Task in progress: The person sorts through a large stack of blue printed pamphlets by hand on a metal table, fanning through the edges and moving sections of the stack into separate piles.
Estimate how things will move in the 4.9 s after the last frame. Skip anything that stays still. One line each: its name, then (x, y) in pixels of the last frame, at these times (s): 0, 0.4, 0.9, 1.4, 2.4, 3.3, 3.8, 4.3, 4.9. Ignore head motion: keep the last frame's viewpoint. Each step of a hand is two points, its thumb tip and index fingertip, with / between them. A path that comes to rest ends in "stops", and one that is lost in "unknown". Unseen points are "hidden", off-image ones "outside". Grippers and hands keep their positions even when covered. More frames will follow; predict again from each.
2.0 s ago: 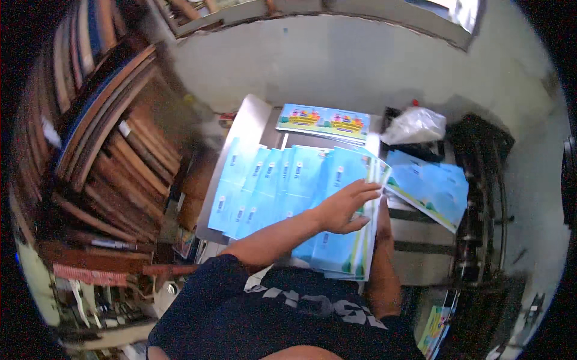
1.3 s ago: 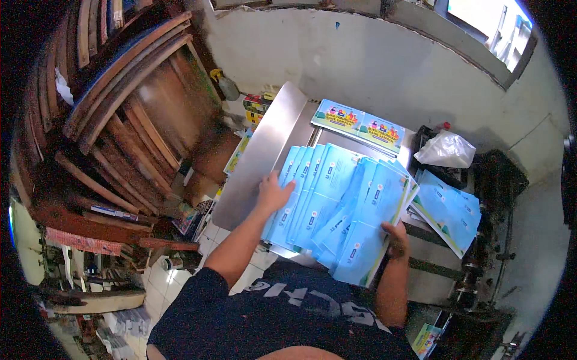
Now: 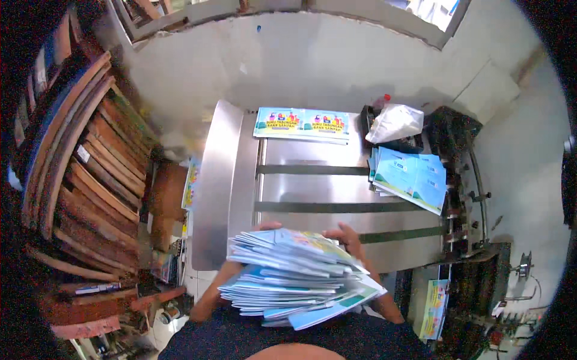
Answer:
large stack of blue pamphlets: (298, 274) (312, 243) (303, 202) (324, 257) (316, 246) (316, 264) (315, 253) (316, 251) (316, 256)
left hand: (278, 247)/(278, 221) (271, 271)/(273, 251) (284, 260)/(280, 234) (300, 279)/(309, 234) (238, 231)/(254, 219) (249, 246)/(261, 235) (252, 247)/(254, 232) (257, 255)/(257, 233) (258, 261)/(257, 234)
right hand: (324, 257)/(333, 222) (325, 269)/(328, 239) (319, 266)/(320, 245) (395, 216)/(370, 214) (385, 235)/(377, 214) (393, 238)/(369, 221) (374, 242)/(381, 218) (366, 250)/(367, 246) (372, 245)/(371, 240)

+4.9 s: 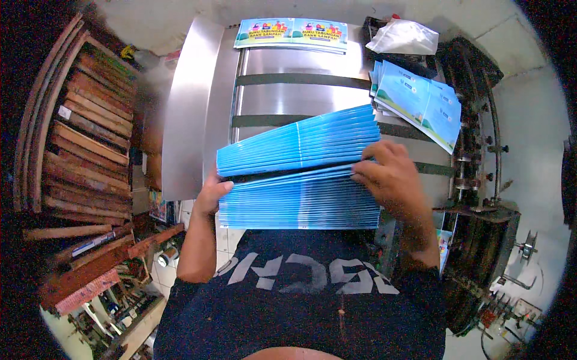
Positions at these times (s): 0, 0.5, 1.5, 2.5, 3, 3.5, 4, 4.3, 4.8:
blue printed pamphlet: (302, 173) (408, 124) (416, 119) hidden hidden hidden hidden hidden hidden
blue printed pamphlet: hidden hidden (303, 144) (422, 120) (422, 120) hidden hidden hidden hidden
blue printed pamphlet: hidden hidden hidden (301, 141) (297, 140) (402, 115) (410, 112) (410, 112) hidden
blue printed pamphlet: hidden hidden hidden hidden hidden hidden hidden (298, 168) (413, 108)
left hand: (232, 186)/(235, 155) (235, 191)/(241, 155) (232, 192)/(242, 154) (234, 191)/(244, 155) (230, 189)/(244, 155) (222, 170)/(241, 159) (234, 179)/(233, 155) (235, 183)/(236, 153) (233, 173)/(240, 152)
right hand: (370, 171)/(369, 165) (435, 139)/(439, 131) (365, 145)/(366, 136) (352, 141)/(353, 132) (357, 137)/(351, 127) (408, 115)/(414, 98) (361, 162)/(359, 149) (354, 175)/(350, 167) (448, 125)/(449, 121)

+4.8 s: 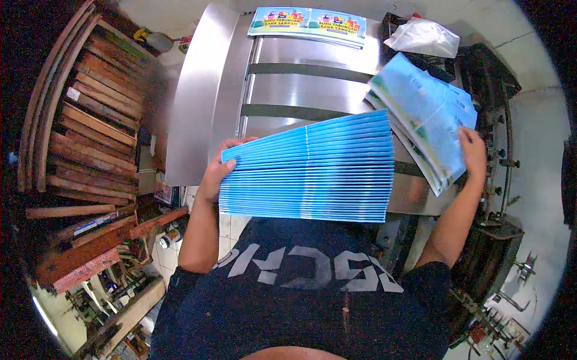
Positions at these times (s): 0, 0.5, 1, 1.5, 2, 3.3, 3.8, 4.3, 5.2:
blue printed pamphlet: (424, 108) (411, 120) (411, 120) (411, 120) (411, 120) hidden hidden hidden hidden
blue printed pamphlet: hidden hidden hidden hidden (306, 185) (412, 117) (418, 124) (418, 124) hidden
blue printed pamphlet: hidden hidden hidden hidden hidden hidden hidden (301, 194) (427, 117)
left hand: (235, 165)/(244, 143) (223, 156)/(240, 146) (201, 166)/(229, 143) (232, 175)/(243, 146) (231, 177)/(240, 147) (231, 173)/(238, 148) stops
right hand: (458, 129)/(460, 125) (395, 109)/(379, 96) (402, 176)/(386, 145) (353, 196)/(355, 189) (386, 174)/(384, 167) (433, 136)/(440, 128) (363, 208)/(363, 202) (355, 204)/(355, 200) (444, 148)/(448, 138)

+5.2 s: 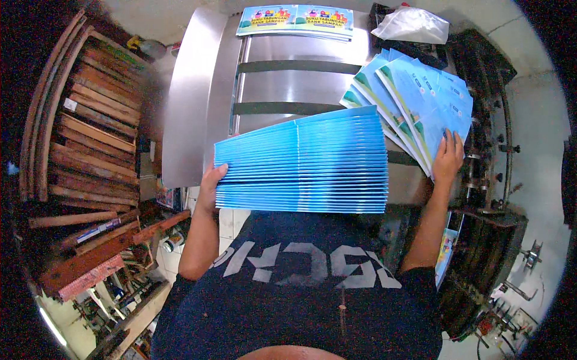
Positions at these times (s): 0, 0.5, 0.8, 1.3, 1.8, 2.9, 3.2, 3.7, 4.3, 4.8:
large stack of blue pamphlets: (300, 164) (300, 166) (300, 176) (304, 188) (303, 184) (308, 159) (298, 158) (288, 159) (291, 152) (294, 150)
left hand: (225, 168)/(234, 143) (224, 168)/(235, 143) (214, 169)/(234, 154) (239, 216)/(238, 169) (255, 204)/(235, 165) (258, 162)/(239, 137) (264, 149)/(254, 136) (273, 146)/(252, 140) (274, 156)/(250, 145) (258, 167)/(241, 140)
right hand: (443, 139)/(447, 129) (434, 124)/(441, 112) (379, 136)/(371, 123) (365, 223)/(387, 166) (371, 197)/(382, 167) (362, 190)/(371, 168) (310, 132)/(320, 93) (245, 116)/(258, 104) (278, 155)/(285, 119) (326, 175)/(327, 134)

